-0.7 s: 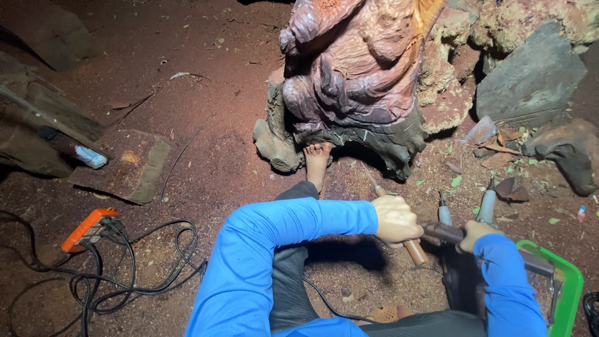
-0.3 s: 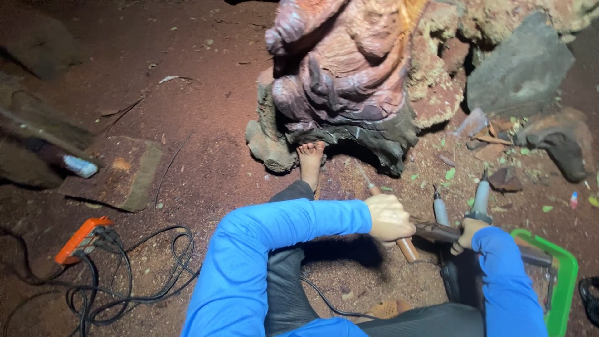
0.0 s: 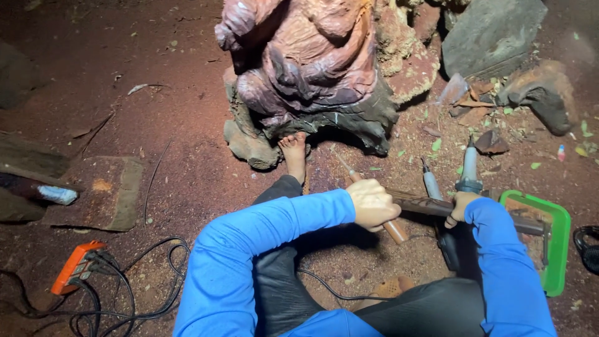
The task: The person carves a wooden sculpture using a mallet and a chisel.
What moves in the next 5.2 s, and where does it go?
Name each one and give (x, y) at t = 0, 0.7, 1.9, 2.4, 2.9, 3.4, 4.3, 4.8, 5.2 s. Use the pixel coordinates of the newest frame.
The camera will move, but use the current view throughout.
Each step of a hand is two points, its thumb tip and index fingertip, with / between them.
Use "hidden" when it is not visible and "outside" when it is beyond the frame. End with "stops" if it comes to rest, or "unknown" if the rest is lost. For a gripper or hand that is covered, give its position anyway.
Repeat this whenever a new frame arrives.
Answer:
wooden-handled chisel: (372, 201) (379, 200) (368, 136) (367, 80) (369, 65) (365, 68) (353, 62) (350, 63) (357, 120)
dark wooden mallet: (463, 212) (467, 215) (540, 148) (547, 148) (435, 128) (431, 137) (413, 110) (441, 161) (464, 138)
left hand: (383, 220)/(380, 214) (387, 226)/(392, 210) (389, 135)/(395, 138) (389, 77)/(388, 83) (394, 74)/(388, 72) (390, 79)/(387, 73) (387, 65)/(375, 62) (380, 68)/(371, 67) (386, 121)/(377, 121)
right hand: (448, 226)/(453, 214) (441, 230)/(458, 218) (490, 166)/(495, 164) (493, 167)/(496, 168) (382, 156)/(382, 160) (374, 156)/(375, 160) (354, 155)/(359, 155) (359, 157)/(362, 159) (386, 159)/(402, 161)

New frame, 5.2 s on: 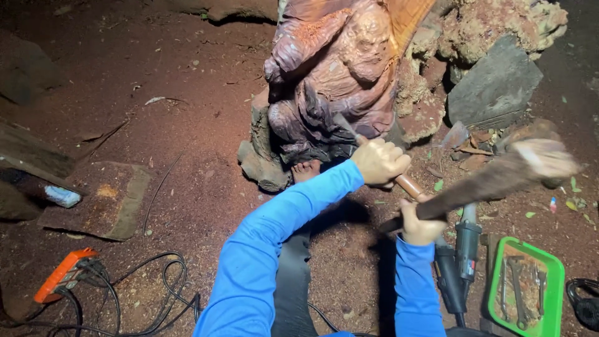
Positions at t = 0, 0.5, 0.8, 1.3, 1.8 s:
wooden-handled chisel: (379, 158) (374, 120) (373, 120) (372, 119) (370, 112)
dark wooden mallet: (477, 186) (481, 236) (417, 169) (443, 217) (422, 165)
left hand: (407, 163)/(399, 161) (402, 130)/(392, 126) (402, 131)/(391, 126) (400, 130)/(391, 125) (399, 121)/(389, 118)
right hand: (401, 197)/(416, 201) (401, 214)/(398, 217) (359, 204)/(366, 209) (361, 194)/(360, 203) (356, 203)/(358, 205)

